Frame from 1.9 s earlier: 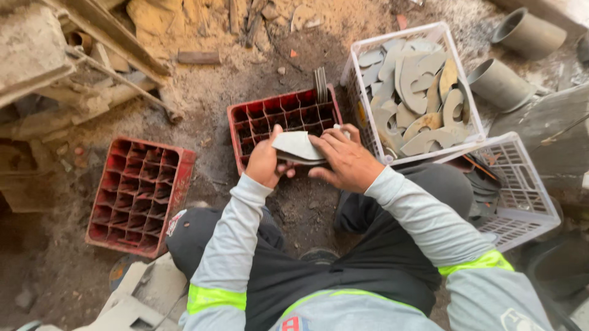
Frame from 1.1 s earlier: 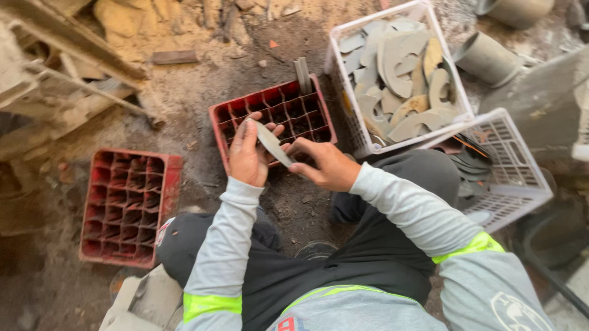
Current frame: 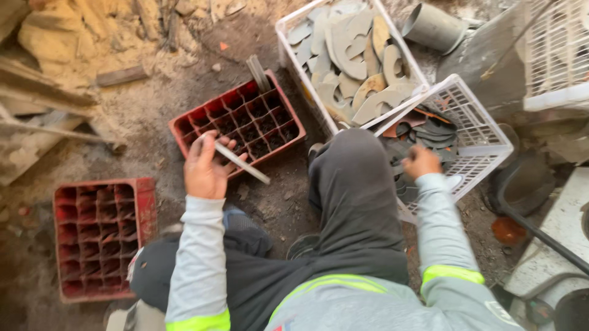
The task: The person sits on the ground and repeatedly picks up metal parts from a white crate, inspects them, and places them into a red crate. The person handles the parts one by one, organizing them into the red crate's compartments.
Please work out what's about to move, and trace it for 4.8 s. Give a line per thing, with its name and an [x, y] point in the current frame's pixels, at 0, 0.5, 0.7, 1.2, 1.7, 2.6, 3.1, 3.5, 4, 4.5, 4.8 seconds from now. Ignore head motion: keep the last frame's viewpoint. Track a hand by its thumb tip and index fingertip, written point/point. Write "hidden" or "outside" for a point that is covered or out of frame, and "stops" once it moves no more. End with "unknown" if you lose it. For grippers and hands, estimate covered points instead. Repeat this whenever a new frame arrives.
stack of curved grey metal plates: [239, 162] [252, 148] [243, 156] [249, 162] [236, 151] [233, 151] [238, 154] [252, 94] [258, 52] [258, 67] [261, 73]
dark grey curved metal plate: hidden [254, 122] [252, 136] [251, 139] [240, 148] [236, 149] [241, 153] hidden hidden hidden hidden
left hand: [205, 140]/[213, 134] [221, 133]/[227, 133] [214, 137]/[225, 134] [214, 137]/[226, 128] [217, 136]/[220, 125] [211, 134]/[217, 123] [220, 132]/[220, 123] [238, 122]/[206, 110] [219, 145]/[221, 136] [227, 146]/[226, 135] [240, 153]/[236, 140]
right hand: [401, 158]/[409, 152] [276, 132]/[277, 125] [267, 142]/[268, 142] [265, 144]/[257, 130] [246, 179]/[233, 149] [249, 174]/[234, 146] [248, 172]/[241, 141] [259, 105]/[263, 91] [259, 60]/[260, 45] [258, 74]/[260, 58] [262, 68]/[261, 65]

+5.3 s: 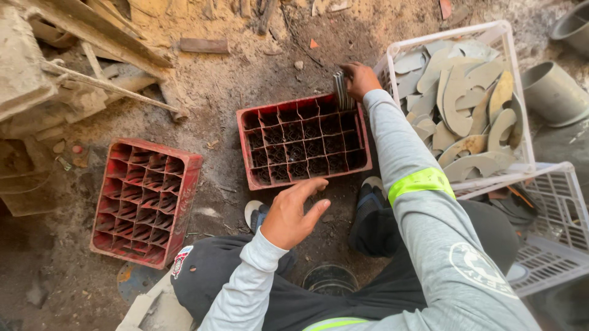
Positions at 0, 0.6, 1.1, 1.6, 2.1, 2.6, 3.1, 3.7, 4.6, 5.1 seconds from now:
light grey curved metal plate: [475, 165] [475, 165] [475, 165] [475, 165] [475, 165] [456, 167] [497, 115] [325, 158] [309, 185] [328, 172]
grey curved metal plate: hidden hidden hidden hidden hidden hidden [499, 112] [441, 110] [316, 176] [376, 137]
left hand: [326, 203]/[323, 182] [322, 209]/[325, 190] [325, 215]/[328, 191] [320, 208]/[316, 185] [299, 206]/[306, 187] [296, 198]/[295, 185] [324, 202]/[327, 186] [320, 190]/[321, 164] [293, 188]/[292, 148] [278, 164]/[292, 160]
right hand: [342, 75]/[335, 61] [331, 91]/[353, 53] [328, 90]/[351, 65] [353, 70]/[377, 15] [492, 214]/[501, 215] [468, 164]/[463, 145] [501, 131]/[509, 121] [431, 130]/[431, 123] [340, 217]/[330, 198] [392, 154]/[385, 159]

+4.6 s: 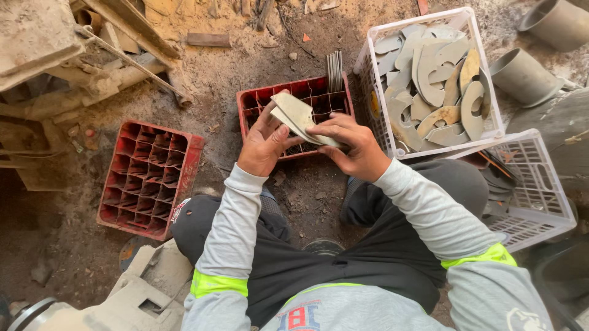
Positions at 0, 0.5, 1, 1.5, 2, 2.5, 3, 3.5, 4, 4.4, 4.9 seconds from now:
light grey curved metal plate: [296, 124] [314, 122] [298, 124] [281, 137] [281, 137] [273, 137] [289, 140] [278, 115] [277, 118] [297, 143] [294, 128]
grey curved metal plate: [302, 115] [352, 81] [305, 120] [283, 137] [283, 137] [276, 136] [291, 139] [294, 140] [297, 141] [299, 142] [296, 127]
dark grey curved metal plate: hidden hidden hidden hidden hidden hidden [507, 156] [306, 127] [306, 130] [307, 122] [302, 128]
left hand: [283, 126]/[282, 97] [271, 113]/[283, 112] [263, 115]/[285, 111] [252, 113]/[270, 101] [259, 114]/[268, 102] [256, 112]/[262, 100] [276, 118]/[280, 108] [281, 106]/[284, 106] [280, 109]/[286, 111] [278, 113]/[287, 107] [278, 116]/[284, 105]
right hand: [323, 151]/[313, 128] [366, 96]/[361, 102] [320, 133]/[321, 114] [298, 173]/[285, 147] [440, 109]/[448, 94] [447, 190]/[489, 204] [504, 157]/[525, 156] [316, 133]/[320, 119] [313, 139]/[318, 129] [315, 140]/[310, 125] [306, 148]/[303, 119]

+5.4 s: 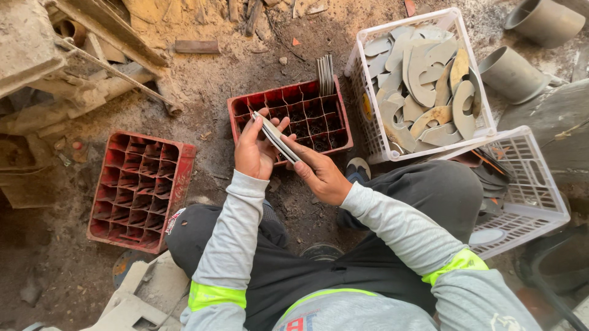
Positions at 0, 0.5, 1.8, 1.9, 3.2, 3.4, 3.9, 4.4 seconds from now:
light grey curved metal plate: [275, 139] [274, 139] [314, 55] [314, 58] [330, 74] stops
grey curved metal plate: [277, 138] [276, 138] [315, 55] [315, 58] hidden hidden hidden hidden
dark grey curved metal plate: [280, 137] [278, 138] [316, 55] [317, 57] hidden hidden hidden hidden
left hand: [255, 118]/[265, 109] [258, 117]/[266, 104] [270, 127]/[272, 109] [268, 129]/[271, 110] [277, 141]/[278, 126] [274, 142]/[273, 127] [301, 153]/[302, 141] [328, 143]/[338, 138]
right hand: [294, 165]/[285, 137] [290, 175]/[282, 142] [311, 71]/[318, 61] [312, 71]/[320, 62] [455, 91]/[465, 85] [469, 180]/[478, 178] [475, 202]/[481, 202] [340, 161]/[343, 150]

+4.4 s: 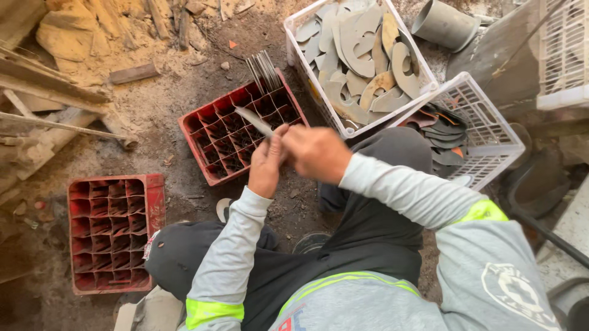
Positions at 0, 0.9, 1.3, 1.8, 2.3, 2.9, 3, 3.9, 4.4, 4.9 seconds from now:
charcoal curved metal plate: [258, 123] [235, 123] [254, 119] [252, 123] [255, 127] [246, 117] [245, 119] [226, 148] [223, 146] [211, 114]
bunch of tan and grey curved metal plates: hidden [345, 33] [270, 94] [261, 109] [264, 103] [252, 112] [251, 114] [231, 144] [227, 143] [216, 113]
left hand: [275, 140]/[286, 132] [250, 132]/[250, 131] [264, 136]/[256, 125] [264, 143]/[255, 128] [266, 142]/[260, 131] [250, 140]/[244, 132] [237, 134]/[224, 122] [206, 135]/[209, 119] [210, 131]/[211, 116] [211, 117]/[193, 108]
right hand: [289, 155]/[287, 144] [346, 41]/[357, 34] [284, 106]/[286, 106] [271, 126]/[270, 127] [278, 108]/[282, 114] [261, 132]/[262, 129] [260, 131]/[266, 129] [247, 169]/[232, 145] [249, 168]/[228, 144] [234, 129]/[234, 119]

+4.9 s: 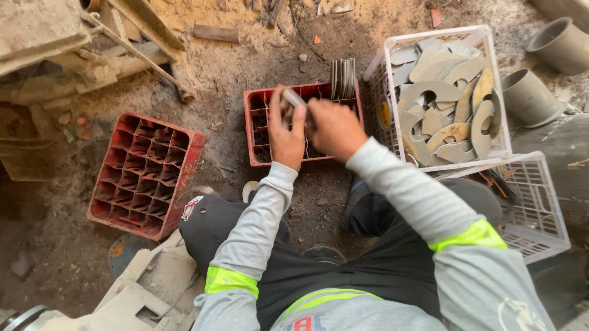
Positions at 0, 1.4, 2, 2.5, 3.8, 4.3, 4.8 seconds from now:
charcoal curved metal plate: [296, 103] [341, 75] hidden hidden hidden hidden hidden
bunch of tan and grey curved metal plates: [298, 103] [344, 75] stops
dark C-shaped metal plate: hidden hidden [445, 205] [509, 192] [305, 163] [304, 166] [311, 169]
left hand: [298, 107]/[283, 91] [304, 132]/[305, 127] [292, 135]/[294, 128] [331, 148]/[334, 139] [317, 143]/[308, 124] [319, 148]/[310, 128] [327, 154]/[319, 131]
right hand: [311, 125]/[316, 116] [336, 76]/[351, 76] [456, 200]/[467, 201] [517, 202]/[520, 204] [409, 142]/[421, 124] [408, 142]/[422, 125] [403, 145]/[420, 123]

